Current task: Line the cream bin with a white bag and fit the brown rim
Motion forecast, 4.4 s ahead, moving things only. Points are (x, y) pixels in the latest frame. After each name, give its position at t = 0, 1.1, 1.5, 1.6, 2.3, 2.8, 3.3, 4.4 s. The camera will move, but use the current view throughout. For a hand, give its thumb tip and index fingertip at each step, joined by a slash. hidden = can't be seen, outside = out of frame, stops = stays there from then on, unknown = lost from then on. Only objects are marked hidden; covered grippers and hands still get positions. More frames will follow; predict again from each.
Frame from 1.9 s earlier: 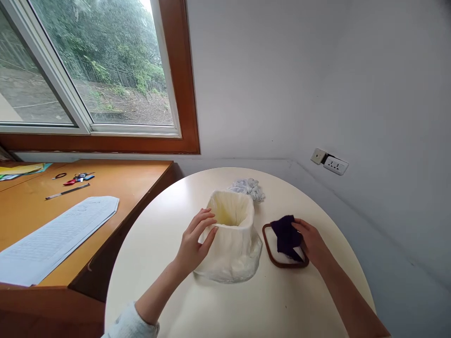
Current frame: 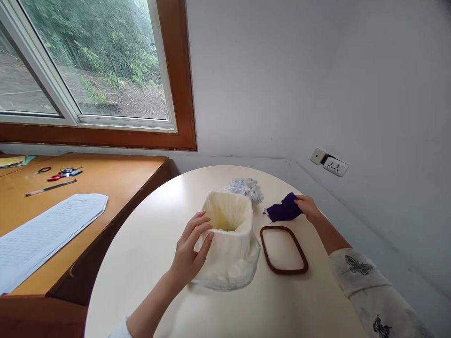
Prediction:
cream plastic bin: (227, 233) (227, 233) (226, 233) (226, 232) (226, 238) (225, 247) (228, 248) (229, 247)
white bin bag: (226, 257) (226, 257) (226, 257) (226, 257) (223, 262) (219, 275) (221, 276) (223, 276)
brown bin rim: (284, 250) (284, 250) (284, 250) (284, 250) (288, 231) (238, 221) (233, 229) (233, 227)
dark purple cloth: (284, 208) (270, 209) (282, 214) stops
left hand: (208, 235)/(214, 229) (208, 235)/(214, 228) (216, 237)/(201, 208) (215, 237)/(201, 208) (204, 234)/(210, 232) (200, 217)/(203, 206) (208, 220)/(214, 209) (210, 222)/(215, 208)
right hand: (294, 202)/(289, 197) (272, 207)/(271, 205) (281, 228)/(278, 228) (287, 260)/(283, 253) (294, 255)/(293, 253) (257, 247)/(252, 248) (254, 253)/(248, 236) (257, 242)/(254, 225)

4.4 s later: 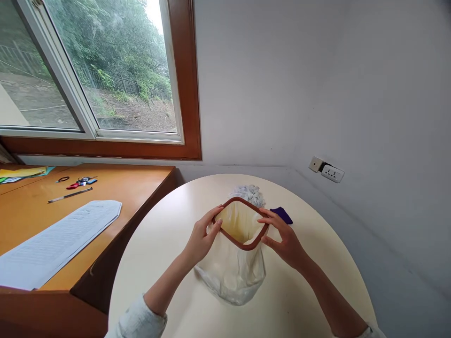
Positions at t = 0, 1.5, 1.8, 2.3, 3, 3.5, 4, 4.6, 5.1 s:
cream plastic bin: (237, 241) (239, 240) (238, 241) (238, 242) (239, 242) (239, 244) (240, 243) (242, 243) (258, 241)
white bin bag: (233, 267) (236, 266) (237, 266) (238, 267) (238, 268) (242, 271) (245, 269) (243, 267) (258, 266)
brown bin rim: (241, 223) (240, 223) (240, 224) (240, 226) (241, 225) (240, 225) (240, 226) (242, 225) (258, 221)
dark purple cloth: (282, 216) (282, 216) (282, 216) (282, 216) (282, 216) (282, 216) (278, 212) (278, 222) (285, 242)
left hand: (221, 219)/(225, 208) (225, 223)/(230, 211) (225, 225)/(231, 215) (225, 226)/(230, 221) (218, 230)/(217, 212) (225, 256)/(206, 227) (237, 257)/(214, 224) (222, 248)/(211, 225) (252, 263)/(238, 224)
right hand: (261, 237)/(258, 222) (252, 208)/(246, 197) (256, 209)/(244, 198) (250, 208)/(242, 212) (269, 209)/(262, 206) (278, 223)/(277, 215) (275, 216)/(276, 213) (283, 221)/(279, 220) (283, 233)/(278, 231)

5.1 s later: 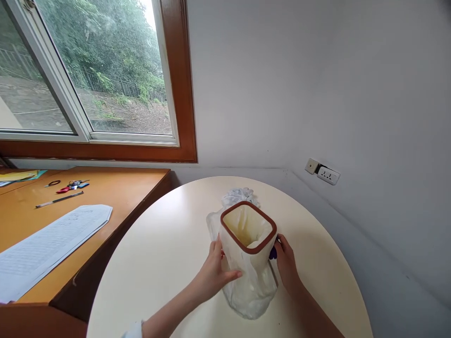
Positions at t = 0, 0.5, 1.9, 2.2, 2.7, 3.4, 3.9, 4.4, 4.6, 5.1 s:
cream plastic bin: (247, 249) (284, 234) (296, 230) stops
white bin bag: (247, 276) (281, 254) (283, 243) stops
brown bin rim: (248, 227) (286, 215) (301, 211) stops
dark purple cloth: (273, 251) (308, 245) (306, 283) (309, 280) (321, 293) stops
crumpled grey-white bag: (240, 196) (240, 196) (255, 197) (258, 197) (253, 199) stops
left hand: (240, 272)/(228, 231) (284, 257)/(259, 220) (253, 209)/(241, 192) (257, 210)/(243, 192) (218, 252)/(221, 223) (201, 301)/(208, 260) (202, 299)/(209, 260) (202, 297)/(210, 261) (201, 297)/(209, 261) (202, 284)/(209, 263)
right hand: (274, 239)/(270, 237) (310, 238)/(306, 237) (300, 295)/(303, 273) (301, 291)/(306, 270) (291, 283)/(285, 262) unknown

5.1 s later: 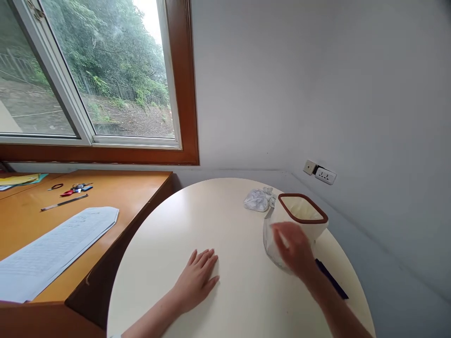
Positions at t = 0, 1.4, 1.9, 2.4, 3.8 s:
cream plastic bin: (300, 222) (271, 233) (269, 232) (272, 229) (286, 231)
white bin bag: (278, 240) (270, 260) (269, 260) (271, 259) (279, 236)
brown bin rim: (303, 208) (275, 218) (275, 213) (277, 213) (237, 226)
left hand: (215, 276)/(220, 257) (276, 256)/(250, 218) (275, 255)/(250, 218) (278, 253)/(254, 218) (214, 230)/(219, 234)
right hand: (275, 233)/(269, 230) (266, 232)/(269, 239) (269, 224)/(270, 229) (271, 230)/(270, 230) (247, 261)/(245, 252)

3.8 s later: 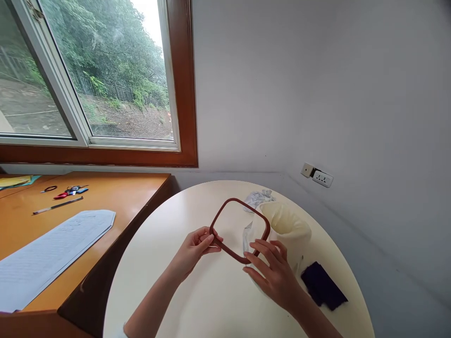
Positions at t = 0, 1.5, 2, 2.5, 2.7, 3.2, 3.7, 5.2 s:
cream plastic bin: (287, 235) (243, 244) (265, 233) stops
white bin bag: (280, 239) (232, 263) (230, 265) (230, 263) (233, 250) (240, 226) (241, 253) (228, 203)
brown bin rim: (240, 230) (299, 233) (298, 234) (296, 238) stops
left hand: (216, 234)/(220, 238) (228, 250)/(229, 249) (203, 230)/(198, 231) (204, 243)/(199, 247) (198, 220)/(194, 225) (182, 209)/(178, 211) (221, 225)/(224, 222) (209, 180)/(211, 180)
right hand: (249, 265)/(246, 257) (294, 245)/(292, 246) (287, 240)/(285, 240) (256, 236)/(257, 236) (267, 216)/(261, 218) (302, 208)/(282, 204) (271, 237)/(262, 228) (203, 207)/(194, 210)

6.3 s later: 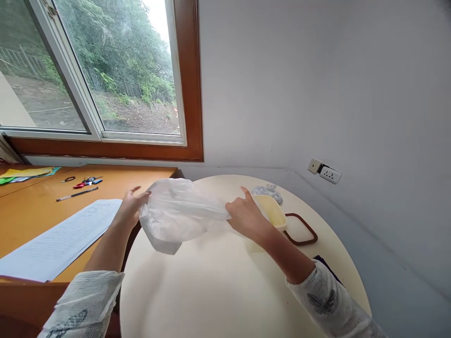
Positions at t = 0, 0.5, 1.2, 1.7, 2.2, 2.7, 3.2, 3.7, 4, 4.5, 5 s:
cream plastic bin: (268, 222) (268, 222) (268, 222) (268, 222) (268, 222) (266, 215) (258, 217) (247, 218) (241, 218) stops
white bin bag: (186, 213) (181, 253) (177, 236) (172, 253) (166, 246) stops
crumpled grey-white bag: (269, 192) (269, 192) (269, 192) (269, 192) (269, 192) (269, 182) (269, 179) (287, 192) (330, 197) (305, 261) (296, 258)
left hand: (153, 189)/(144, 183) (217, 239)/(214, 202) (176, 232)/(186, 217) (183, 239)/(187, 224) (236, 248)/(232, 221) (262, 243)/(240, 205) (254, 240)/(231, 204) unknown
right hand: (231, 215)/(231, 219) (221, 221)/(215, 224) (263, 185)/(257, 185) (283, 205)/(279, 199) (282, 202)/(280, 197) (270, 198)/(274, 188) (266, 195)/(268, 193) (271, 200)/(270, 198) (284, 209)/(280, 207) (287, 259)/(277, 253) (282, 257)/(282, 260)

